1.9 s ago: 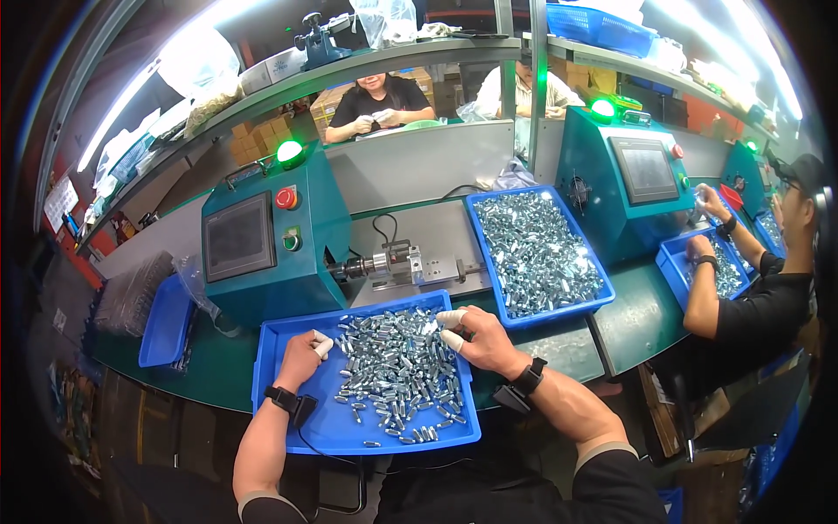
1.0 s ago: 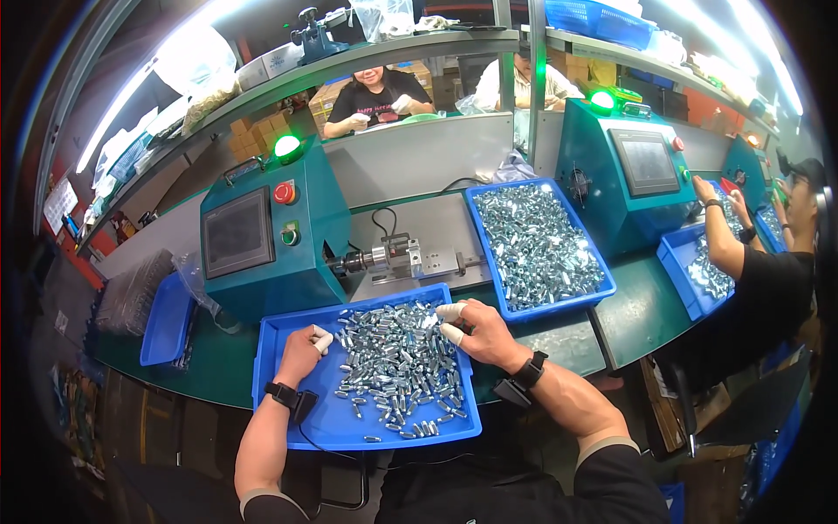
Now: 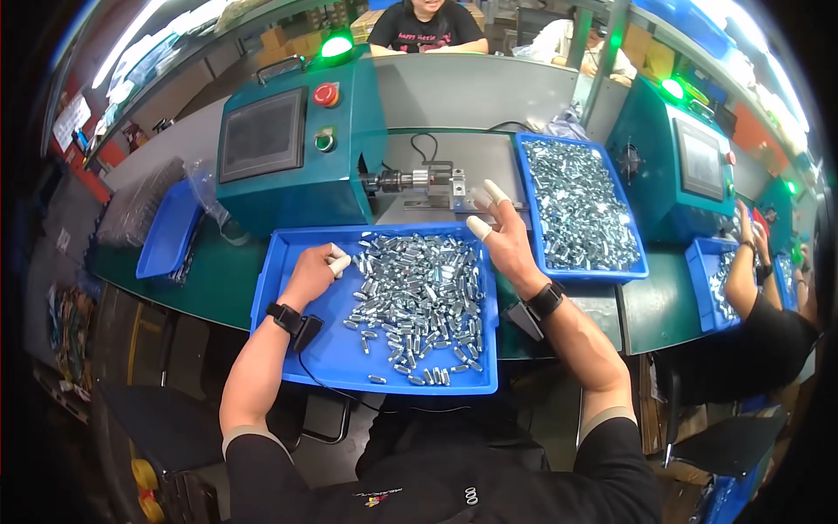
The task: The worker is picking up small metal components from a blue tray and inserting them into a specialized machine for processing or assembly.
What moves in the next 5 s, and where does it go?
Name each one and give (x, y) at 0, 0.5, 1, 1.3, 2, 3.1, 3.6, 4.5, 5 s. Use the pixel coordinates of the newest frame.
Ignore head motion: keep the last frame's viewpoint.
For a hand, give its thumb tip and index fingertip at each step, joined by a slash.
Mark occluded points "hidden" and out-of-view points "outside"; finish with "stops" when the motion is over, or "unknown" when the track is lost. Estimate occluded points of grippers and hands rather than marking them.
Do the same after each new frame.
small silver metal component: hidden hidden hidden hidden hidden (348, 261) (334, 257) (454, 174) hidden
left hand: (347, 257)/(342, 263) (349, 259)/(344, 266) (349, 261)/(345, 265) (348, 262)/(344, 266) (353, 261)/(351, 259) (348, 272)/(351, 262) (341, 267)/(341, 256) (445, 176)/(447, 168) (427, 197)/(437, 186)
right hand: (468, 222)/(483, 183) (458, 226)/(465, 186) (452, 224)/(458, 186) (454, 225)/(459, 186) (465, 223)/(470, 185) (499, 170)/(513, 149) (531, 217)/(539, 191) (475, 265)/(481, 253) (479, 261)/(481, 247)

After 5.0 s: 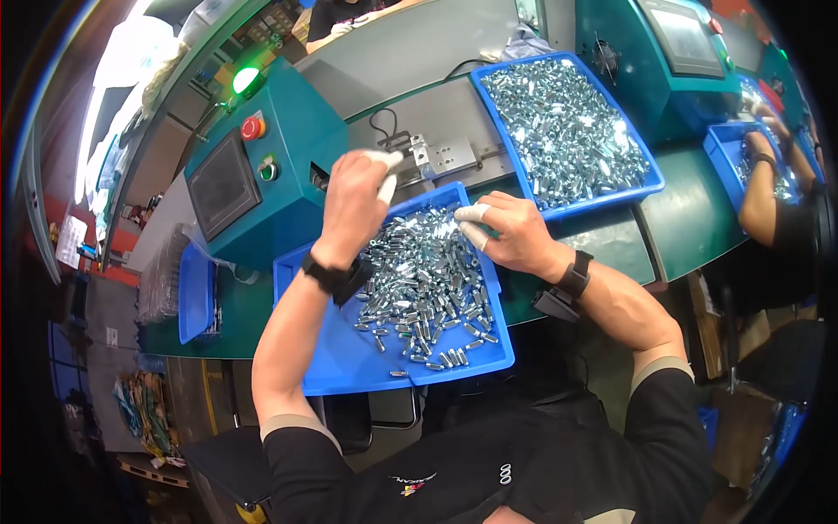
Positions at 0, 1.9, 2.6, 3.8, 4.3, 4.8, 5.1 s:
small silver metal component: hidden hidden hidden (363, 276) (349, 252) (414, 227) (431, 232)
left hand: (391, 178)/(396, 164) (346, 278)/(346, 264) (353, 274)/(349, 262) (364, 282)/(362, 270) (351, 258)/(349, 244) (410, 238)/(408, 224) (428, 238)/(425, 226)
right hand: (467, 225)/(463, 210) (434, 189)/(431, 147) (417, 137)/(439, 100) (456, 209)/(450, 166) (456, 209)/(451, 172) (438, 243)/(432, 218) (439, 243)/(442, 230)

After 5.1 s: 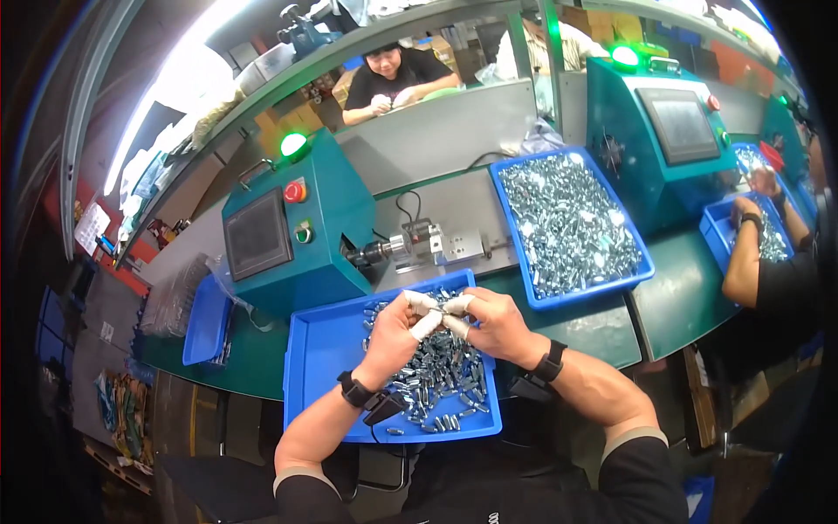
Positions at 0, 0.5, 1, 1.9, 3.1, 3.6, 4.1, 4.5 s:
small silver metal component: (440, 309) (442, 314) (445, 315) (438, 229) hidden hidden hidden hidden
small silver metal component: hidden hidden hidden hidden hidden (370, 384) (361, 355) (353, 350)
left hand: (437, 315)/(435, 304) (437, 320)/(437, 306) (440, 327)/(440, 313) (429, 233)/(432, 223) (353, 364)/(354, 348) (368, 394)/(366, 377) (358, 363)/(354, 355) (352, 359)/(350, 350)

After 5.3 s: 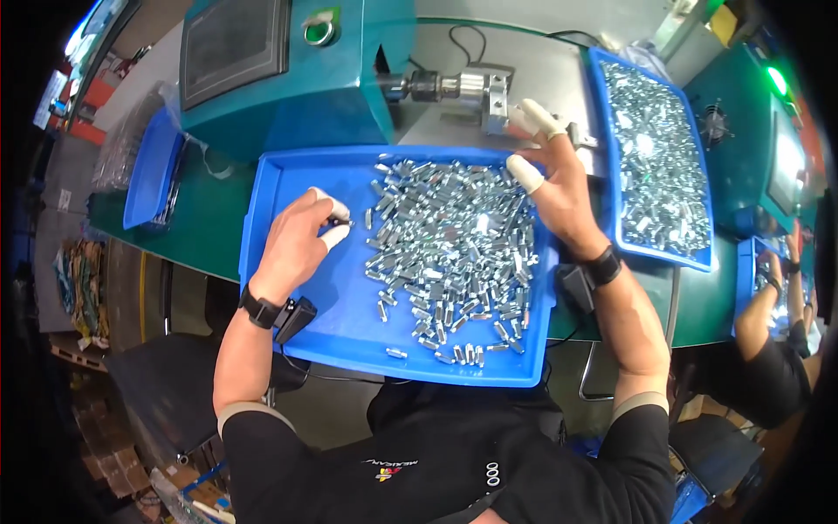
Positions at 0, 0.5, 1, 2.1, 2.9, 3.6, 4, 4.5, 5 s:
small silver metal component: (340, 221) (342, 211) (335, 209) (516, 87) hidden hidden hidden hidden hidden
left hand: (343, 232)/(342, 216) (347, 222)/(345, 209) (346, 219)/(344, 207) (505, 88)/(512, 81) (338, 201)/(343, 180) (326, 208)/(329, 189) (326, 209)/(329, 190) (331, 208)/(333, 191) (337, 207)/(339, 189)
right hand: (511, 160)/(530, 100) (517, 88)/(555, 50) (605, 91)/(623, 65) (543, 235)/(559, 211) (525, 164)/(544, 110) (509, 160)/(513, 111) (510, 161)/(517, 110) (518, 145)/(530, 99) (517, 86)/(550, 65)

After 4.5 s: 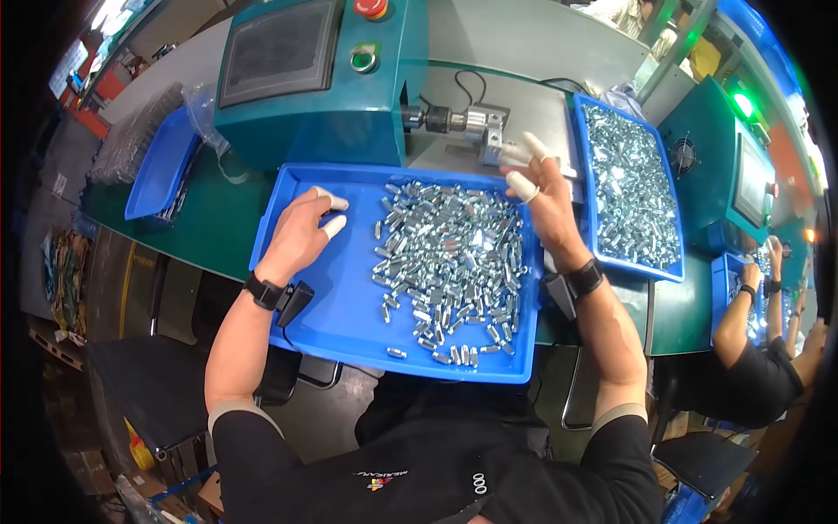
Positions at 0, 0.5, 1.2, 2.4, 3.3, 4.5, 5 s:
left hand: (340, 222)/(343, 207) (345, 222)/(348, 206) (351, 227)/(357, 205) (505, 134)/(514, 121) (493, 130)/(501, 123) (420, 189)/(431, 168) (335, 233)/(336, 213)
right hand: (510, 175)/(521, 137) (511, 126)/(539, 109) (608, 148)/(628, 129) (524, 214)/(538, 182) (510, 224)/(523, 197) (517, 199)/(547, 151) (497, 181)/(517, 130)

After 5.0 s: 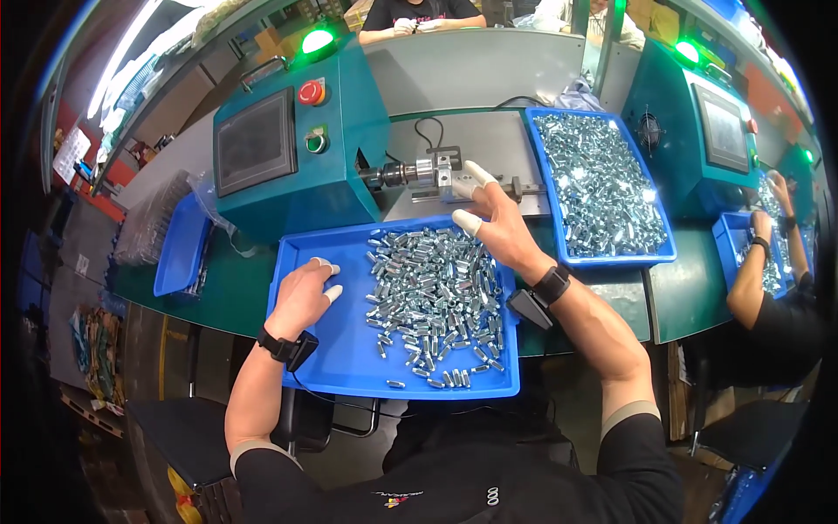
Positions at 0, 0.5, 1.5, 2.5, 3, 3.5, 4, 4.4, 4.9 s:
small silver metal component: hidden hidden hidden (354, 297) (408, 226) (470, 162) (458, 162) (460, 163) hidden
left hand: (336, 289)/(335, 272) (339, 291)/(336, 273) (344, 287)/(339, 270) (356, 299)/(355, 287) (407, 235)/(410, 220) (464, 164)/(465, 154) (451, 167)/(455, 156) (448, 164)/(456, 158) (409, 216)/(421, 197)
right hand: (458, 216)/(471, 163) (461, 221)/(471, 165) (467, 162)/(490, 129) (488, 229)/(494, 184) (498, 219)/(502, 188) (480, 238)/(480, 220) (475, 239)/(473, 219) (481, 231)/(478, 215) (469, 210)/(476, 166)

